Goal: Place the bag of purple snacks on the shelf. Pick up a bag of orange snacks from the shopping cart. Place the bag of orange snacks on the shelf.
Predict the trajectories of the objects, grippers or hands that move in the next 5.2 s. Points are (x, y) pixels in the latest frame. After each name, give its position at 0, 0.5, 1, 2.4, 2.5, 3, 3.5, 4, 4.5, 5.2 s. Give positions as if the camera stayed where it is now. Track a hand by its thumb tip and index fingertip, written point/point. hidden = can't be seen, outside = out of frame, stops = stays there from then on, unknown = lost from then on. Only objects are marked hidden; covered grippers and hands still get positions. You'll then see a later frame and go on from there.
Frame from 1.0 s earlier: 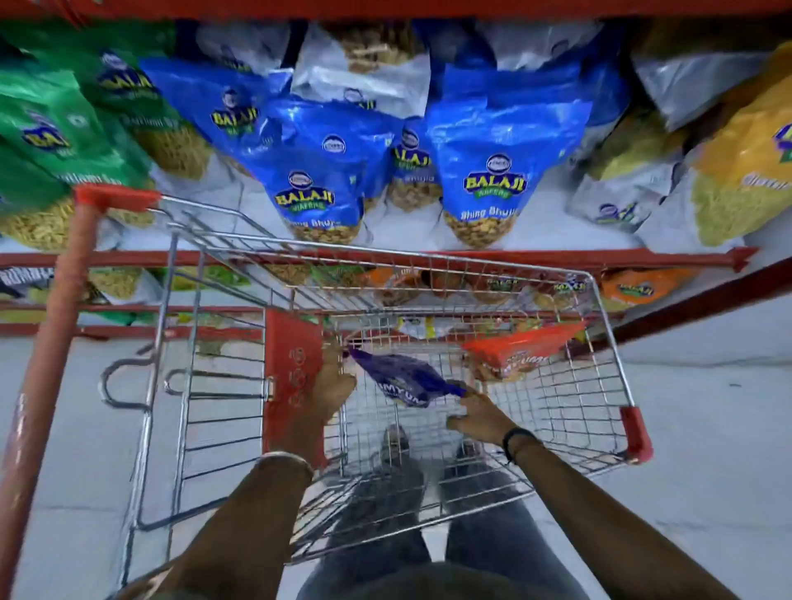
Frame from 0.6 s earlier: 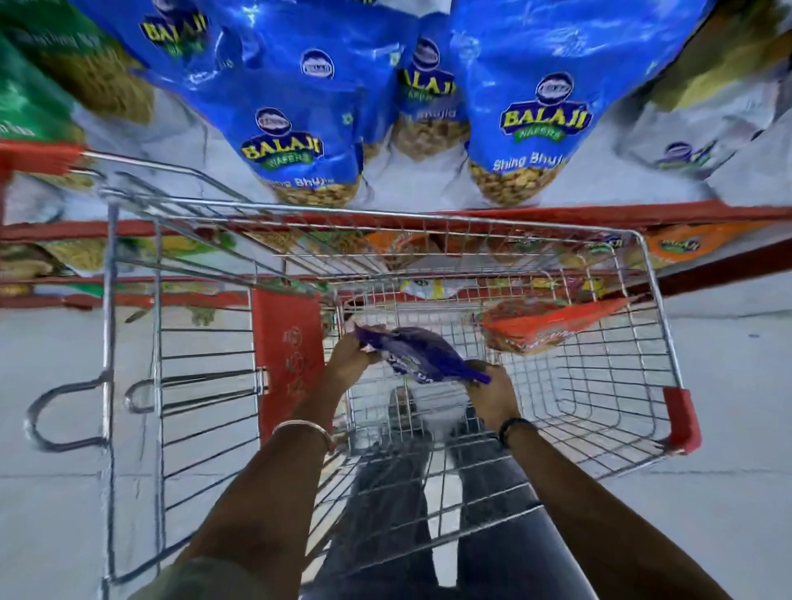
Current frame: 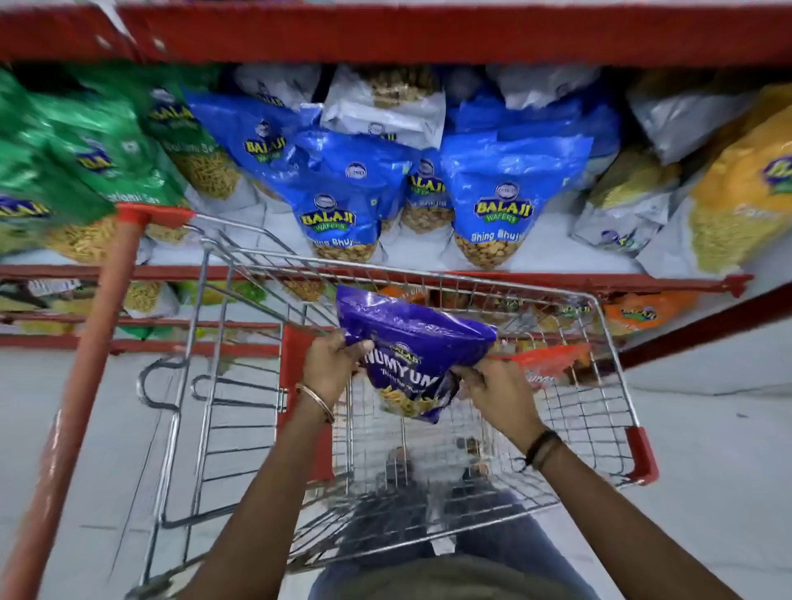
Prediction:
purple Numyums snack bag: (412, 355) (509, 62) outside outside stops
orange Numyums snack bag: (544, 365) (544, 365) (544, 365) (544, 365) (544, 365) (544, 365) (520, 374) (532, 371) (755, 156) outside
left hand: (369, 346)/(368, 340) (387, 24)/(395, 14) outside outside outside (454, 359)/(449, 330) (491, 396)/(484, 380) (480, 378)/(483, 365) (622, 177)/(625, 168) outside
right hand: (459, 365)/(463, 379) (630, 59)/(620, 51) outside outside outside (564, 400)/(572, 402) (553, 387)/(554, 366) (562, 375)/(562, 369) outside outside

